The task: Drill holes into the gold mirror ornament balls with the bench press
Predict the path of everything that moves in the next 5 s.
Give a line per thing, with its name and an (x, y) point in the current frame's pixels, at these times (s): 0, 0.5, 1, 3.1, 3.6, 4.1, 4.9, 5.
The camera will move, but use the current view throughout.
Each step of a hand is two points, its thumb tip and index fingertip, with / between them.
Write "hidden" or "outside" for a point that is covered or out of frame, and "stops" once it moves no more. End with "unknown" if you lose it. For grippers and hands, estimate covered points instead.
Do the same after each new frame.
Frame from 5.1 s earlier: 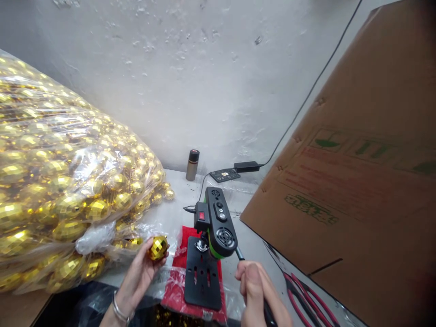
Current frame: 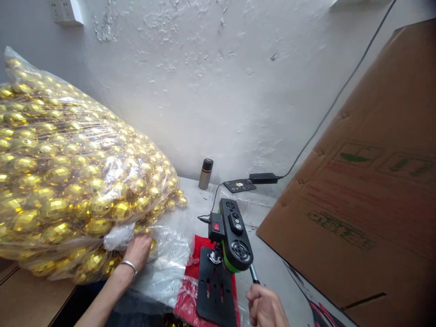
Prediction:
gold mirror ball: (151, 243) (158, 244) (187, 270) (219, 283) stops
drill press lever with black grip: hidden hidden (264, 306) hidden hidden (258, 305) (250, 307) (247, 306)
left hand: (146, 242)/(151, 243) (160, 251)/(160, 241) (183, 264)/(186, 258) (220, 298)/(219, 277) (219, 298)/(218, 275) stops

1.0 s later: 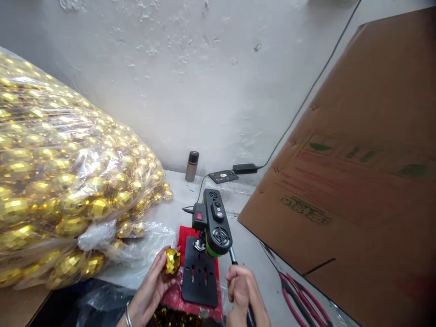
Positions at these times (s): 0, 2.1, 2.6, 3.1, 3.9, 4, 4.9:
gold mirror ball: (172, 261) (203, 270) (202, 271) (202, 270) (203, 270) (203, 270) hidden
drill press lever with black grip: (240, 284) hidden hidden (236, 283) (229, 286) (227, 285) (238, 285)
left hand: (168, 255)/(172, 249) (204, 281)/(204, 262) (204, 281)/(203, 261) (204, 281)/(204, 260) (204, 280)/(204, 259) (203, 279)/(203, 259) (176, 313)/(182, 300)

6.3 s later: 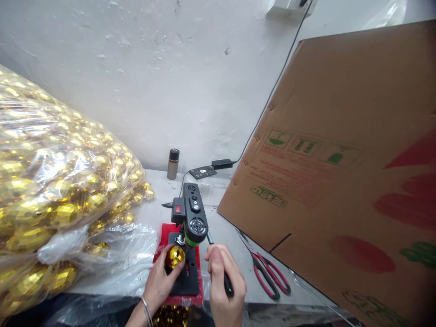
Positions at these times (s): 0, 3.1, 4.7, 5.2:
gold mirror ball: (176, 257) (186, 262) hidden hidden
gold mirror ball: hidden hidden (141, 260) (178, 262)
drill press lever with black grip: (219, 263) (206, 268) hidden (219, 262)
left hand: (180, 260)/(174, 245) (188, 272)/(186, 252) (137, 251)/(144, 250) (181, 266)/(174, 250)
right hand: (215, 252)/(207, 268) (207, 281)/(194, 288) unknown

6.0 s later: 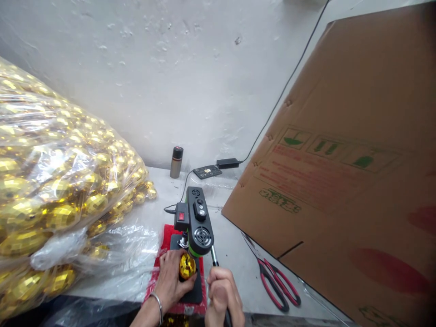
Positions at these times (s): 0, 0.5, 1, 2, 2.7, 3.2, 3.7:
right hand: (220, 282)/(207, 300) (220, 284)/(206, 300) (222, 286)/(206, 302) (215, 292)/(201, 300) unknown

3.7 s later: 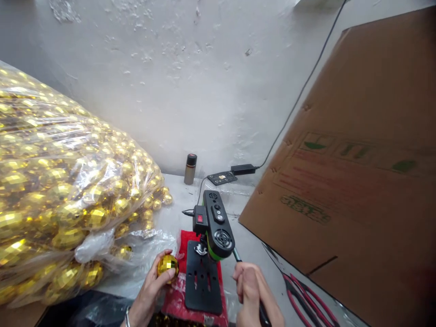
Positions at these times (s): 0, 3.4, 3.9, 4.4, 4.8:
gold mirror ball: (168, 267) (205, 274) (206, 275) (206, 274) (200, 311)
drill press lever with black grip: hidden (239, 284) (239, 285) (230, 284) (245, 279)
left hand: (172, 265)/(170, 252) (207, 285)/(206, 265) (208, 285)/(206, 264) (208, 285)/(207, 264) (206, 318)/(203, 293)

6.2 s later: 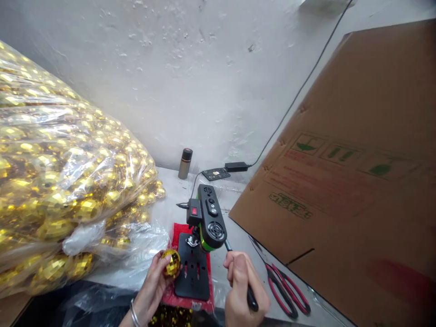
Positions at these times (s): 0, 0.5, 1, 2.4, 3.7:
gold mirror ball: (171, 263) (188, 261) (194, 264) stops
left hand: (173, 255)/(169, 250) (192, 266)/(182, 250) (200, 273)/(194, 253) (201, 273)/(196, 253) (195, 280)/(192, 257)

